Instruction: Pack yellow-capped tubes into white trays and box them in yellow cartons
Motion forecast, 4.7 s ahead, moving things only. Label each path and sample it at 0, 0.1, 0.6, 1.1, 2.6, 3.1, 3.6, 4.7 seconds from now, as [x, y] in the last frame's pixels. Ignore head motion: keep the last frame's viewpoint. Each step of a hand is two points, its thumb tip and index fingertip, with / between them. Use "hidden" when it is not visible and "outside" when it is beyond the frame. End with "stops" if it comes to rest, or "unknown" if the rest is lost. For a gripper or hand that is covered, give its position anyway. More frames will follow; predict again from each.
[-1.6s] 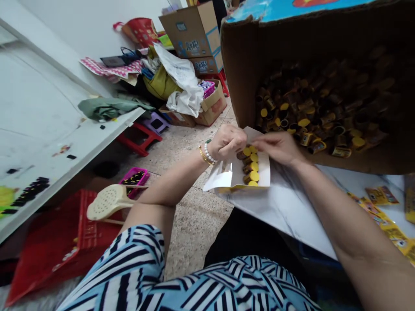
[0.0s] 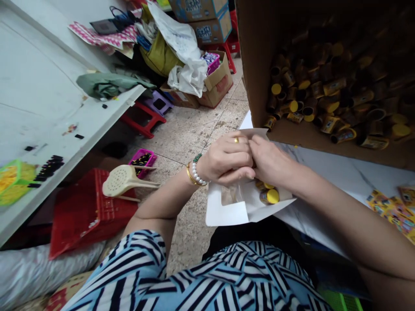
white and yellow carton tray: [250, 186] [251, 183] [254, 181] [252, 184] [243, 187] [239, 182] [238, 185] [239, 188]
yellow-capped tube: hidden hidden hidden [263, 144] [239, 163] [237, 175] [236, 176] hidden
yellow-capped tube: hidden hidden hidden hidden hidden hidden [258, 170] [241, 189]
left hand: [252, 172]/[244, 172] [245, 163]/[233, 166] [251, 165]/[235, 168] [249, 163]/[234, 168] [233, 170]/[222, 173] [233, 170]/[219, 172] [235, 166]/[220, 171] [235, 175]/[219, 175]
right hand: [245, 164]/[243, 154] [246, 164]/[247, 154] [298, 117]/[300, 109] [272, 145]/[268, 144] [247, 175]/[245, 162] [309, 137]/[319, 123] [265, 171]/[253, 166] [257, 175]/[244, 164]

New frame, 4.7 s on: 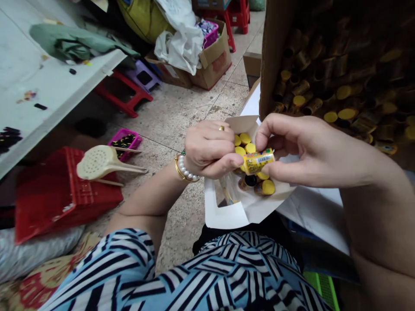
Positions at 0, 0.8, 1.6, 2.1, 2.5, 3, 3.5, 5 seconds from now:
white and yellow carton tray: [248, 180] hidden hidden [241, 194] [243, 185] [234, 182] [244, 189] [259, 191]
yellow-capped tube: [250, 181] hidden hidden [242, 182] [256, 134] [238, 195] [246, 205] [269, 192]
yellow-capped tube: [258, 162] [246, 143] [246, 170] [242, 167] [237, 163] [234, 163] [243, 168] hidden
right hand: [271, 167]/[256, 153] [253, 153]/[243, 137] [251, 175]/[252, 174] [253, 191]/[245, 181] [262, 120]/[265, 126] [241, 197]/[236, 198] [298, 137]/[303, 126] [239, 166]/[239, 150]

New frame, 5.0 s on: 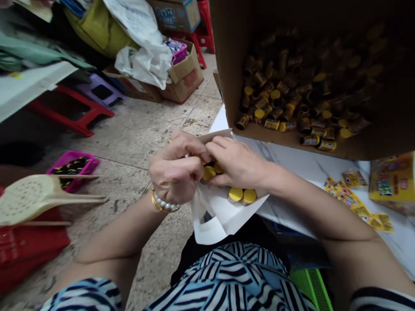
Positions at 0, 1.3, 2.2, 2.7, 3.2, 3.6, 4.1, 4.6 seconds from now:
white and yellow carton tray: [227, 194] [217, 186] [204, 192] [201, 194] [201, 191] [198, 193] [202, 188] [206, 189]
yellow-capped tube: [236, 194] [222, 199] [210, 204] hidden hidden hidden hidden [213, 205]
yellow-capped tube: [207, 173] [196, 179] [186, 183] [187, 180] [187, 178] [186, 178] [191, 174] [190, 179]
yellow-capped tube: hidden hidden [219, 188] [209, 203] [212, 197] [206, 204] [198, 205] [197, 207]
left hand: [167, 188]/[198, 183] [144, 182]/[186, 185] [142, 177]/[184, 186] [158, 186]/[188, 190] [144, 177]/[182, 186] [153, 174]/[184, 186] [165, 172]/[186, 183] [150, 182]/[189, 182]
right hand: [211, 175]/[209, 159] [218, 164]/[229, 157] [225, 187]/[213, 180] [217, 202]/[211, 196] [216, 200]/[209, 194] [203, 212]/[209, 204] [201, 200]/[200, 196] [270, 114]/[284, 118]

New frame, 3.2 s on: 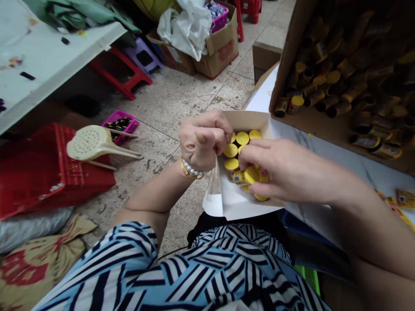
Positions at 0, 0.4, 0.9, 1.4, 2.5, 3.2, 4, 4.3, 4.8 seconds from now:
white and yellow carton tray: [241, 168] [240, 169] [244, 165] [246, 167] [235, 164] [238, 167] [226, 169] [224, 166] [230, 170]
yellow-capped tube: hidden hidden hidden [251, 185] hidden [239, 179] hidden hidden hidden
yellow-capped tube: [246, 176] [237, 182] [228, 181] [235, 183] [226, 184] [226, 184] hidden hidden hidden
yellow-capped tube: hidden hidden hidden hidden [247, 194] [237, 194] hidden hidden hidden
yellow-capped tube: hidden hidden hidden hidden hidden hidden [224, 200] [228, 202] [231, 208]
left hand: [198, 139]/[219, 159] [208, 137]/[222, 159] [217, 138]/[224, 156] [201, 146]/[226, 157] [200, 151]/[217, 160] [199, 155]/[219, 159] [198, 158]/[216, 164] [190, 145]/[211, 161] [220, 167]/[221, 167]
right hand: [249, 181]/[244, 173] [233, 189]/[238, 183] [232, 176]/[229, 173] [328, 97]/[343, 105] [256, 196]/[246, 206] unknown

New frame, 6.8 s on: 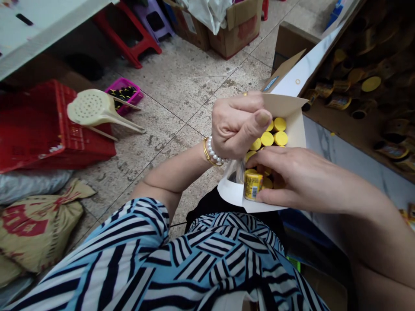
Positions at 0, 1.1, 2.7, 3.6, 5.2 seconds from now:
white and yellow carton tray: [267, 155] [269, 156] [278, 159] [337, 134] [342, 160]
yellow-capped tube: hidden hidden [263, 177] [322, 150] [326, 180]
yellow-capped tube: hidden hidden [280, 192] [341, 169] [341, 195]
yellow-capped tube: [253, 185] [253, 192] [261, 196] [323, 169] [323, 198]
left hand: [270, 119]/[249, 146] [280, 123]/[256, 146] [247, 116]/[254, 105] [309, 163]/[327, 123] [290, 184]/[294, 129]
right hand: [260, 191]/[254, 179] [255, 188]/[248, 191] [304, 133]/[294, 128] [343, 105]/[326, 95] [327, 177]/[325, 162]

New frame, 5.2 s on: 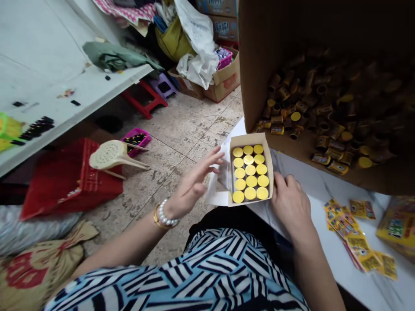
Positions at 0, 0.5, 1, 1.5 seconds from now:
white and yellow carton tray: [248, 171] [238, 173] [244, 176] [243, 169]
yellow-capped tube: [240, 185] [232, 183] [238, 184] [236, 176]
yellow-capped tube: [250, 194] [243, 192] [248, 193] [245, 184]
yellow-capped tube: [238, 197] [230, 195] [237, 196] [235, 186]
yellow-capped tube: hidden [257, 144] [250, 144] [246, 136]
left hand: [203, 188]/[222, 156] [227, 135]/[233, 126] [231, 188]/[226, 164] [225, 170]/[227, 159]
right hand: [276, 185]/[275, 173] [259, 149]/[264, 145] [292, 146]/[289, 142] [287, 157]/[288, 141]

